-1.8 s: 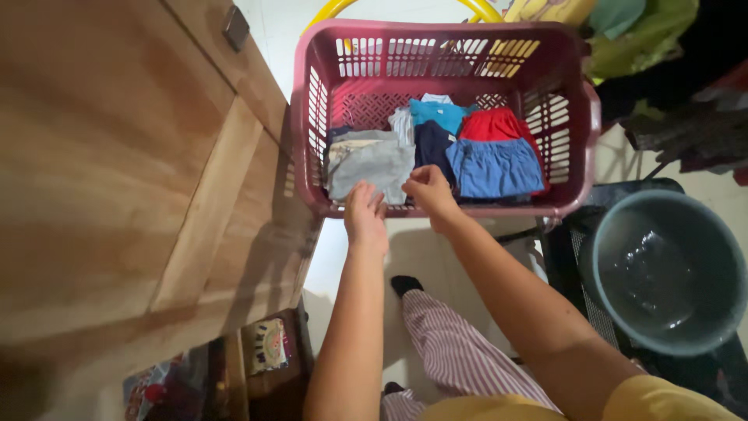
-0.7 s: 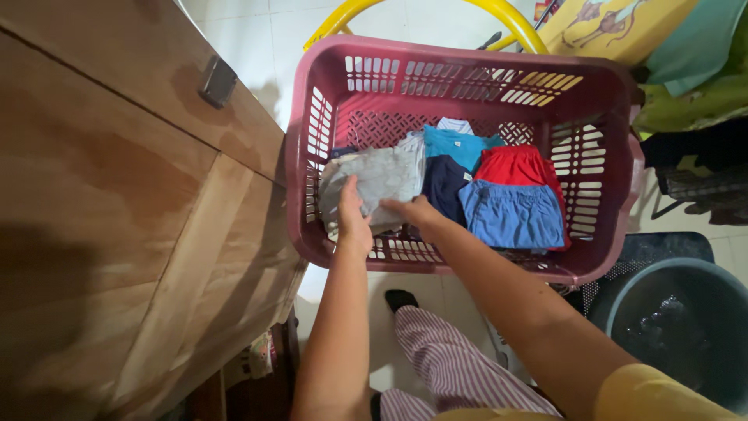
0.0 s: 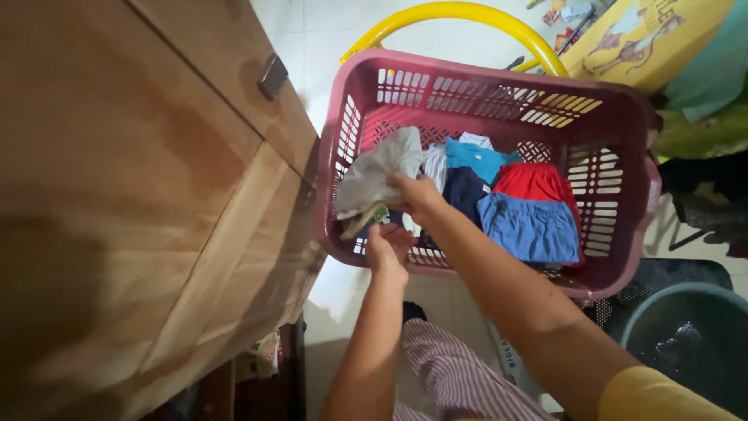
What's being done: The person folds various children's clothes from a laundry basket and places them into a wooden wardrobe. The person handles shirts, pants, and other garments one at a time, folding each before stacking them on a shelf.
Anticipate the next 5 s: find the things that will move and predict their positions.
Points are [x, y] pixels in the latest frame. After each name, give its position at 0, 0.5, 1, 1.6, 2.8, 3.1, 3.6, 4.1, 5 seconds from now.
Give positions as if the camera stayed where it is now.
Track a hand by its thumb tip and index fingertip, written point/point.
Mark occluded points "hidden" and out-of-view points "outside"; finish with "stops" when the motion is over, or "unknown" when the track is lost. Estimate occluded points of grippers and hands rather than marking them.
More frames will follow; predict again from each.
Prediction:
folded stack with gray shorts on top: [378, 175] [370, 248] [300, 409] outside [293, 336] [296, 334] [246, 402] [235, 409] [257, 414]
left hand: [373, 223]/[393, 224] [276, 270]/[314, 237] [274, 404]/[294, 368] outside [281, 366]/[282, 348] [280, 376]/[282, 356] outside outside [274, 349]/[272, 319]
right hand: [391, 177]/[395, 180] [409, 262]/[399, 231] outside outside [316, 324]/[306, 318] [323, 316]/[301, 329] [245, 411]/[230, 391] [237, 393]/[220, 379] [311, 324]/[317, 315]

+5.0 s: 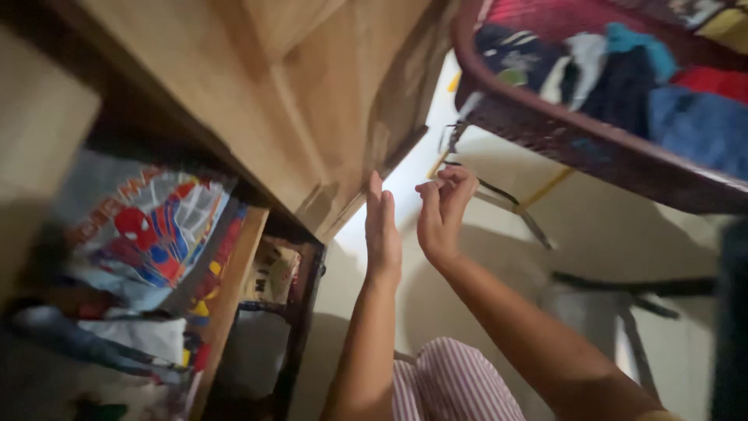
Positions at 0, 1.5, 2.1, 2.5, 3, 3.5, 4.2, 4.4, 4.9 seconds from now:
folded stack with navy football shirt on top: [514, 58] [514, 58] [554, 73] [577, 28] outside [540, 177] [243, 324] [207, 311] [133, 210]
left hand: [384, 193]/[376, 174] [589, 45]/[558, 53] [551, 48]/[529, 56] [523, 61]/[523, 94] outside [442, 155]/[456, 145] [230, 310]/[259, 269] [204, 309]/[231, 267] [127, 225]/[154, 209]
right hand: [429, 185]/[443, 172] [572, 118]/[563, 127] [558, 102]/[552, 116] [611, 21]/[591, 40] outside/[671, 23] [646, 187]/[552, 144] [351, 267]/[352, 214] [318, 268]/[315, 219] [202, 182]/[225, 163]

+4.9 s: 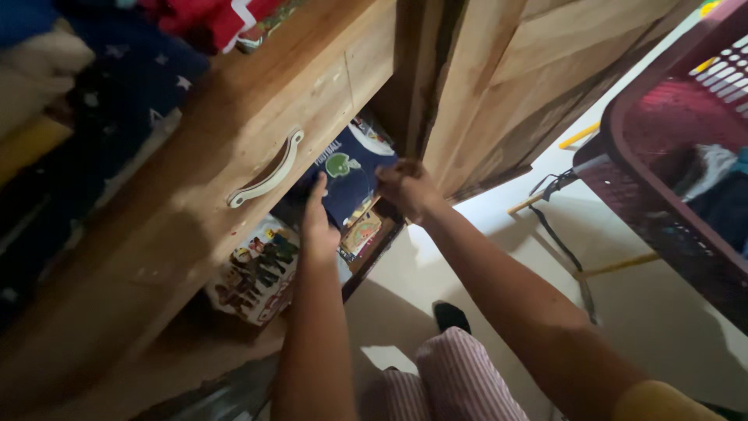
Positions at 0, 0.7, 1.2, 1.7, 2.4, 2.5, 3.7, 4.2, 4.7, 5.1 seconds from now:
folded stack with navy football shirt on top: [347, 172] [355, 155] [344, 183] stops
left hand: [325, 174]/[334, 168] [324, 150]/[308, 153] [401, 214]/[385, 202] [638, 262]/[594, 234] outside outside outside outside outside [638, 299]/[601, 236]
right hand: [380, 168]/[391, 159] [388, 154]/[379, 155] [477, 200]/[441, 192] [701, 286]/[648, 251] outside outside outside outside outside outside

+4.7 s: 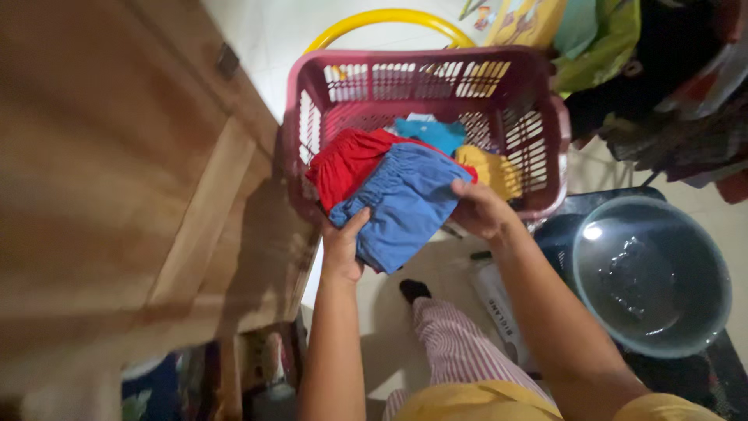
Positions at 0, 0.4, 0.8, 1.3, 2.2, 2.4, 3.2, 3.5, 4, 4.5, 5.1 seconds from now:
folded stack of blue and red shorts: [392, 196] [321, 306] [291, 348] [296, 331] [250, 369] [215, 367] [210, 364] [261, 352] stops
left hand: [370, 212]/[348, 185] [299, 334]/[270, 302] [273, 376]/[246, 352] [284, 351]/[262, 338] [248, 387]/[229, 382] [211, 390]/[185, 401] [241, 365]/[222, 361] [271, 351]/[254, 346] [328, 313]/[311, 292] [439, 274]/[428, 238] [472, 173]/[467, 165]
right hand: [454, 184]/[428, 167] [358, 296]/[354, 253] [311, 340]/[303, 306] [309, 321]/[300, 302] [268, 362]/[254, 345] [227, 354]/[224, 335] [240, 363]/[223, 357] [271, 349]/[263, 342] [332, 303]/[336, 285] [460, 255]/[471, 238] [540, 163]/[529, 165]

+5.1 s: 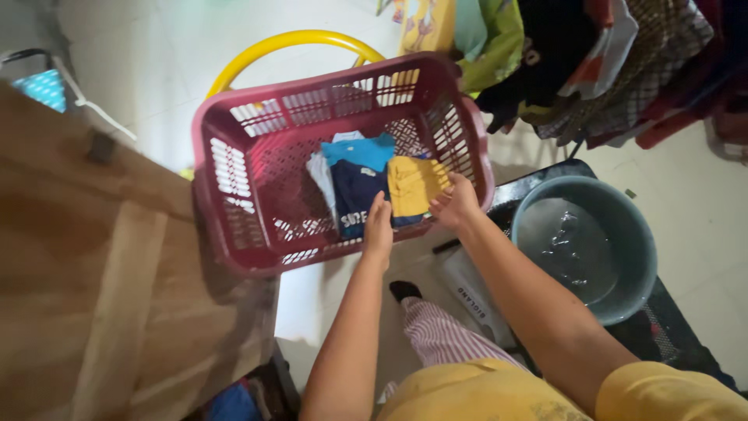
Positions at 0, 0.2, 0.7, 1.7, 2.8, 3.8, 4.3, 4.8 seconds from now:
folded stack with yellow shorts on top: [417, 186] [417, 186] [408, 190] [401, 192] [395, 189] [377, 209] [319, 381] [322, 409]
left hand: [385, 203]/[382, 193] [386, 192]/[386, 188] [390, 188]/[387, 186] [379, 191]/[365, 195] [365, 194]/[356, 196] [360, 245]/[348, 213] outside/[299, 382] outside
right hand: [446, 177]/[439, 179] [446, 173]/[431, 171] [437, 185]/[430, 183] [404, 204]/[419, 200] [404, 185]/[400, 192] [413, 219]/[396, 200] outside/[337, 418] [340, 420]/[334, 405]

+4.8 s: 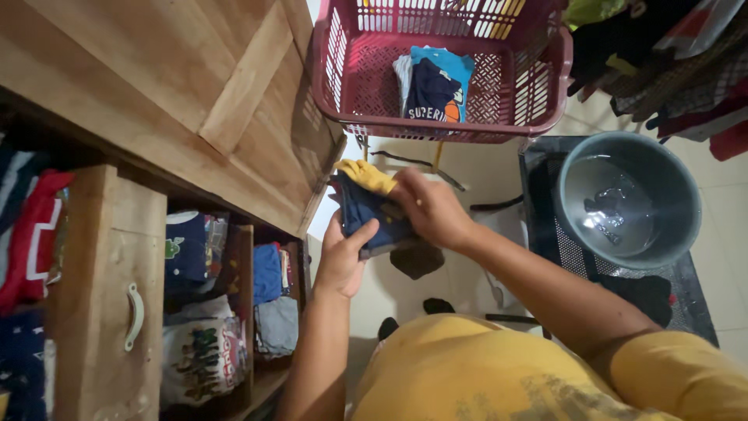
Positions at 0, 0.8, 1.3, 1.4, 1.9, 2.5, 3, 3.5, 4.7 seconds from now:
folded stack with yellow shorts on top: [372, 205] [412, 188] [415, 197] [422, 186] [408, 226] [335, 277] [293, 292] [283, 269] [242, 313]
left hand: [375, 221]/[365, 197] [388, 201]/[390, 189] [395, 195]/[387, 186] [395, 197]/[389, 184] [386, 257]/[374, 236] [316, 298]/[312, 282] [274, 313]/[271, 299] [273, 286]/[264, 276] [256, 318]/[234, 318]
right hand: [396, 191]/[395, 181] [437, 175]/[436, 164] [487, 158]/[468, 156] [478, 172]/[452, 183] [431, 200]/[412, 194] [347, 259]/[332, 247] [299, 272]/[293, 258] [287, 252]/[279, 242] [242, 290]/[238, 284]

